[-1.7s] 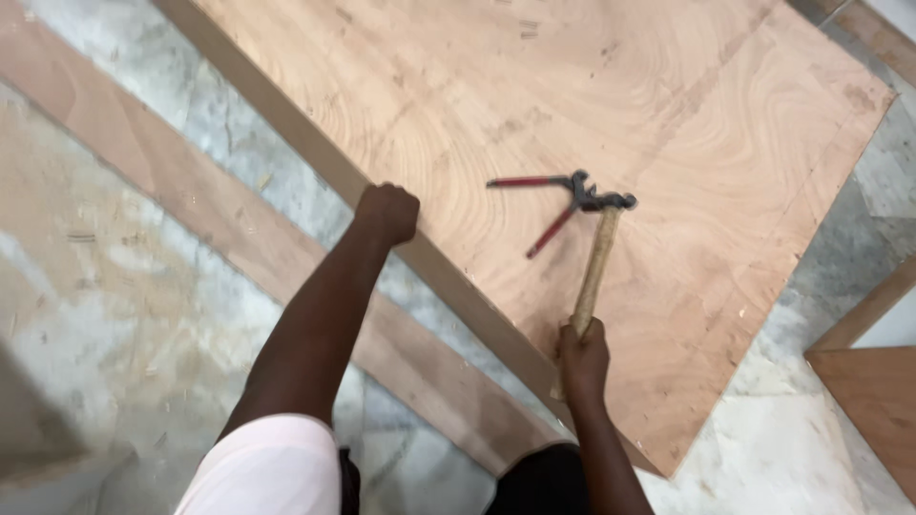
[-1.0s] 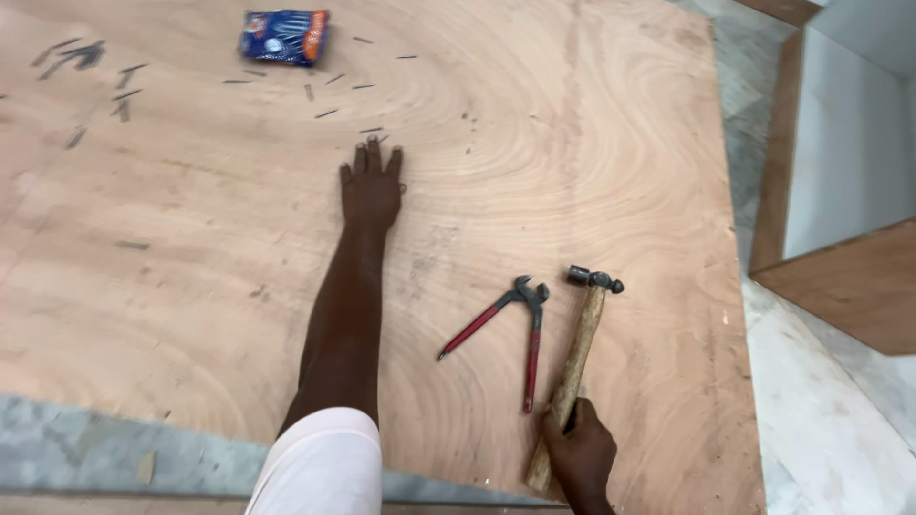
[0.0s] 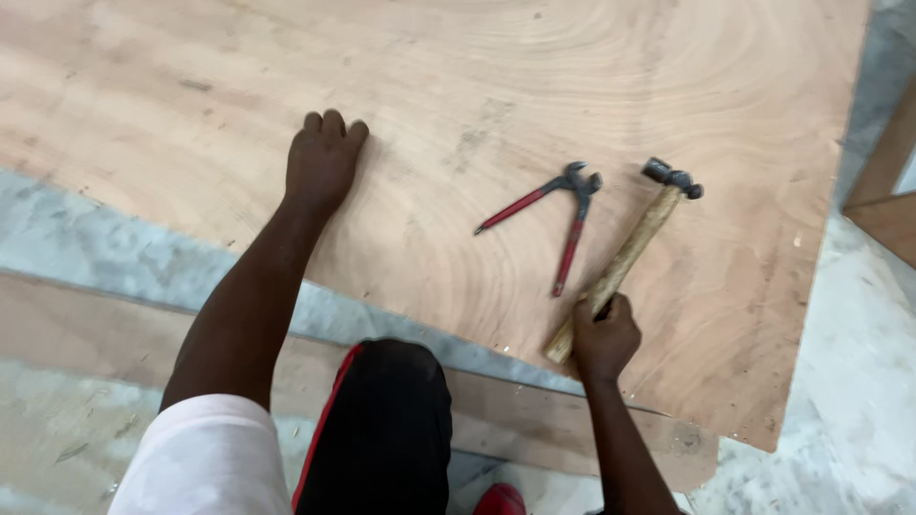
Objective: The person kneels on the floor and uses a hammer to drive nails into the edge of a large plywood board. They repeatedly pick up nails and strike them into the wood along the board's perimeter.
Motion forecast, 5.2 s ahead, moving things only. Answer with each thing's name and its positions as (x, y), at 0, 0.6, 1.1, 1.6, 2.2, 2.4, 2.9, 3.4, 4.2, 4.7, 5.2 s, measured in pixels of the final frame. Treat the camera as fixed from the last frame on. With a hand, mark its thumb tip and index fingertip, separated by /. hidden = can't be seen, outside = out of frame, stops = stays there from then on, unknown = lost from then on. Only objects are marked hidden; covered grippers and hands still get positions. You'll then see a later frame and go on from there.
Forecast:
ball-peen hammer with wooden handle: (624, 260) (618, 268) (617, 270) (618, 271) (617, 280) (602, 313) (478, 376) (482, 380) (450, 392) stops
left hand: (344, 144)/(352, 132) (292, 254)/(296, 243) (297, 284)/(306, 272) (376, 307)/(379, 296) (362, 308)/(368, 304) (364, 315)/(370, 309) (368, 309)/(375, 301) (366, 313)/(374, 305) (358, 315)/(359, 291) (361, 317)/(357, 287) (359, 317)/(352, 286)
right hand: (583, 297)/(596, 307) (583, 301)/(596, 311) (584, 302)/(597, 310) (589, 300)/(599, 307) (593, 308)/(594, 309) (574, 354)/(582, 344) (482, 449)/(496, 406) (482, 457)/(500, 410) (467, 480)/(483, 436) (464, 482)/(476, 437) (471, 470)/(483, 425)

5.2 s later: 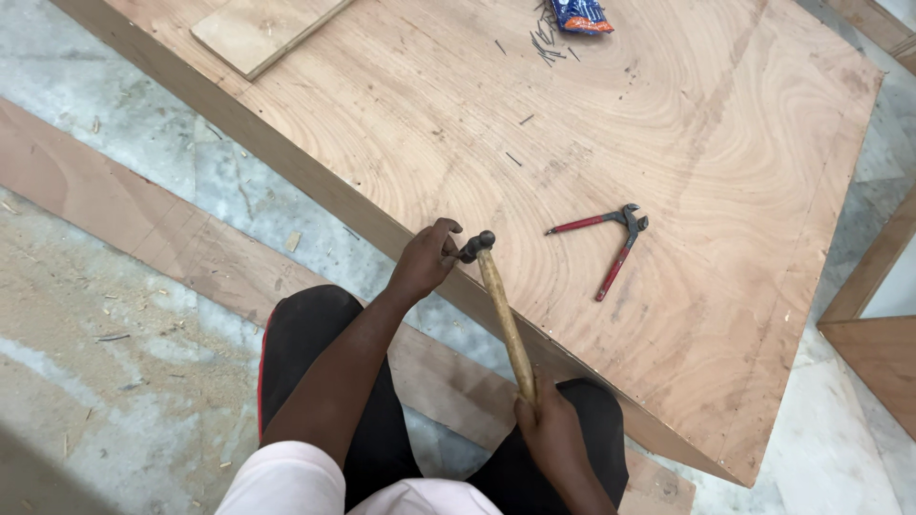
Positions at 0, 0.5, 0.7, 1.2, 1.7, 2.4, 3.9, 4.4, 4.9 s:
ball-peen hammer with wooden handle: (510, 332) (642, 310) (515, 330) (508, 330) (540, 319) (534, 317) (536, 352) stops
small metal nail: (514, 159) (514, 159) (514, 159) (514, 159) (514, 159) (514, 159) hidden hidden (342, 171)
left hand: (453, 260)/(458, 232) (391, 231)/(404, 192) (390, 232)/(406, 194) (386, 230)/(404, 192) (386, 228)/(406, 193) (387, 223)/(406, 188) (513, 181)/(514, 181) (460, 186)/(461, 184) (346, 175)/(351, 171)
right hand: (519, 399)/(535, 366) (560, 387)/(568, 382) (512, 391)/(523, 382) (516, 377)/(528, 383) (520, 386)/(535, 370) (530, 366)/(545, 360) (530, 415)/(541, 405) (529, 410)/(538, 401) (528, 399)/(537, 393)

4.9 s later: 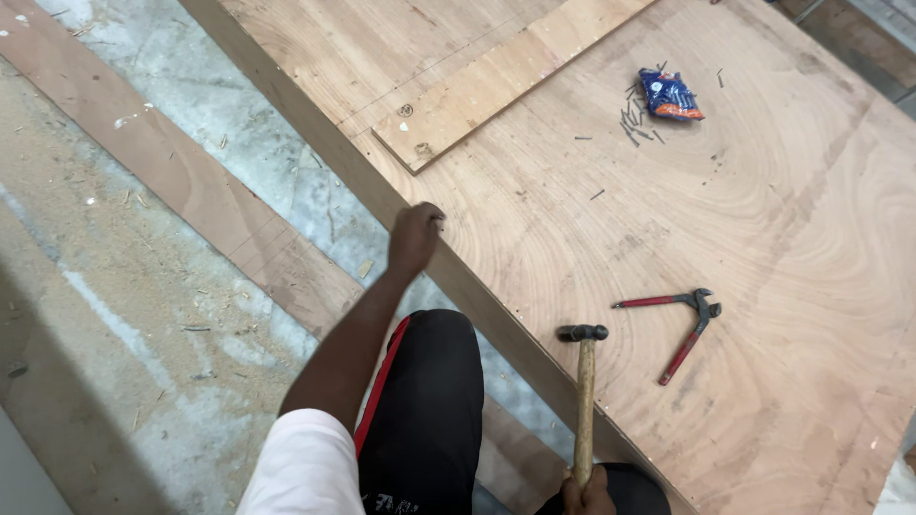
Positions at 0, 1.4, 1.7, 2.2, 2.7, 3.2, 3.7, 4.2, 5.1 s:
ball-peen hammer with wooden handle: (584, 419) (579, 391) (579, 391) (579, 391) (558, 348) (497, 287) (493, 286) (548, 245) (499, 279)
left hand: (436, 222)/(440, 219) (446, 225)/(447, 224) (443, 226)/(448, 225) (443, 226)/(448, 224) (444, 235)/(446, 229) (442, 233)/(442, 212) (443, 233)/(442, 210) (397, 217)/(414, 187) (386, 216)/(411, 187)
right hand: (572, 472)/(581, 468) (562, 434)/(569, 437) (560, 433)/(567, 440) (559, 433)/(566, 439) (541, 391)/(546, 400) (497, 341)/(512, 335) (496, 340)/(513, 334) (525, 320)/(541, 313) (499, 328)/(511, 328)

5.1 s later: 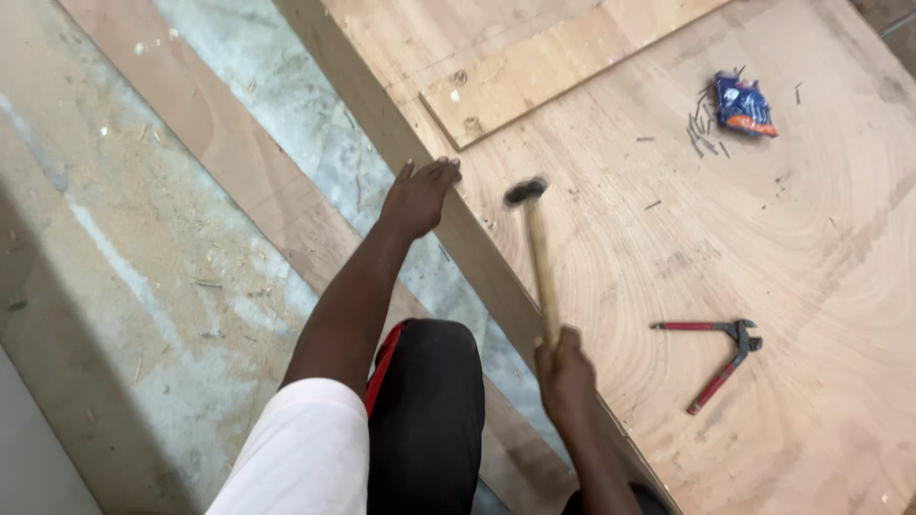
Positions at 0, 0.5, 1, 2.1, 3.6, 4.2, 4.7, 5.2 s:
ball-peen hammer with wooden handle: (545, 286) (526, 294) (512, 307) (538, 289) hidden (627, 328) (638, 333) (637, 323)
right hand: (540, 340)/(551, 340) (530, 347)/(545, 344) (523, 357)/(544, 344) (538, 347)/(555, 345) unknown

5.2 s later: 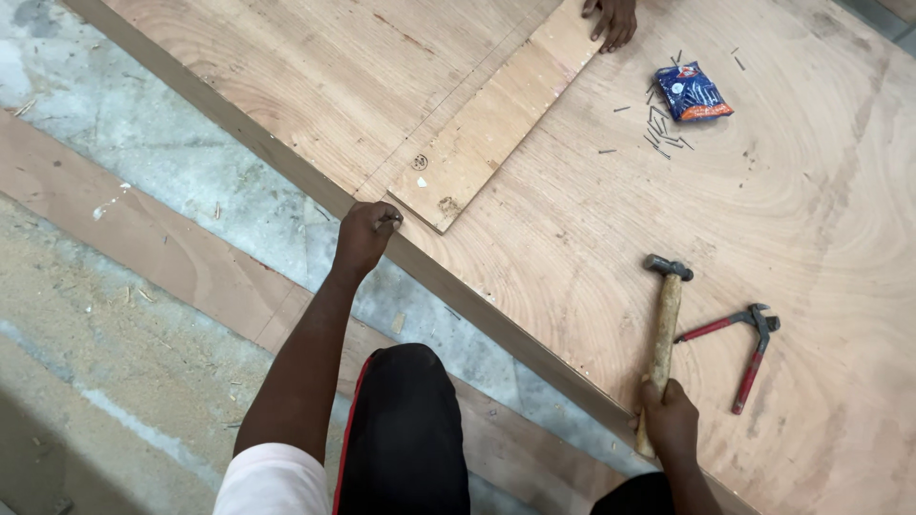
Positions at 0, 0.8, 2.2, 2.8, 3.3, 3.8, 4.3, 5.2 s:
ball-peen hammer with wooden handle: (660, 355) (654, 351) (638, 343) (639, 343) (594, 330) (451, 286) (452, 273) (453, 290)
left hand: (395, 222)/(395, 218) (400, 221)/(399, 213) (393, 218)/(393, 215) (395, 220)/(395, 217) (397, 226)/(397, 220) (394, 225)/(391, 219) (395, 226)/(392, 220) (367, 210)/(354, 203)
right hand: (645, 378)/(641, 397) (637, 374)/(651, 390) (616, 361)/(627, 380) (615, 365)/(629, 382) (563, 360)/(579, 352) (451, 344)/(474, 308) (452, 337)/(476, 292) (450, 346)/(471, 322)

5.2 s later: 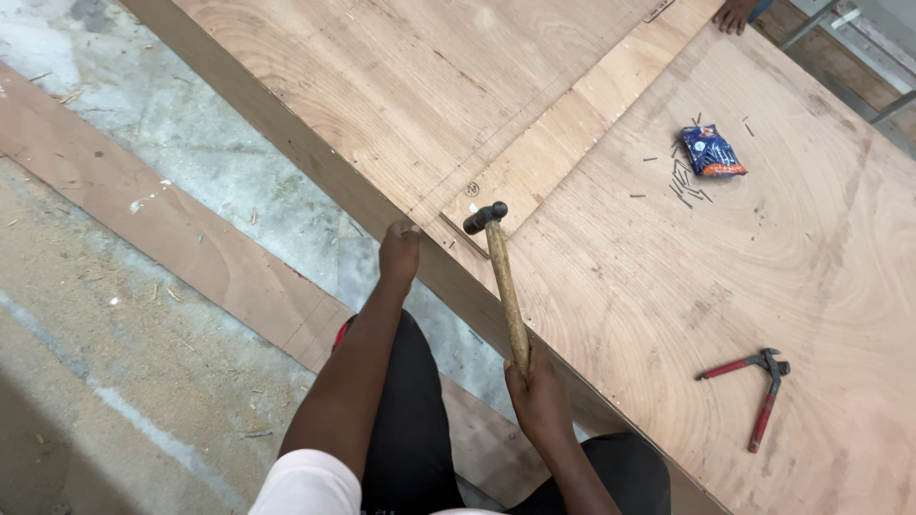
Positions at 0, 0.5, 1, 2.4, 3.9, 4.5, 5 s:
ball-peen hammer with wooden handle: (511, 310) (535, 360) (534, 365) (529, 361) (550, 281) (647, 267) (590, 251)
left hand: (417, 229)/(402, 222) (439, 252)/(424, 225) (438, 249)/(433, 249) (443, 246)/(445, 241) (414, 237)/(397, 217) (407, 239)/(397, 220) (407, 250)/(399, 217)
right hand: (507, 363)/(525, 342) (526, 412)/(540, 398) (524, 419)/(536, 418) (517, 414)/(529, 407) (529, 348)/(549, 330) (564, 334)/(588, 321) (557, 336)/(578, 315)

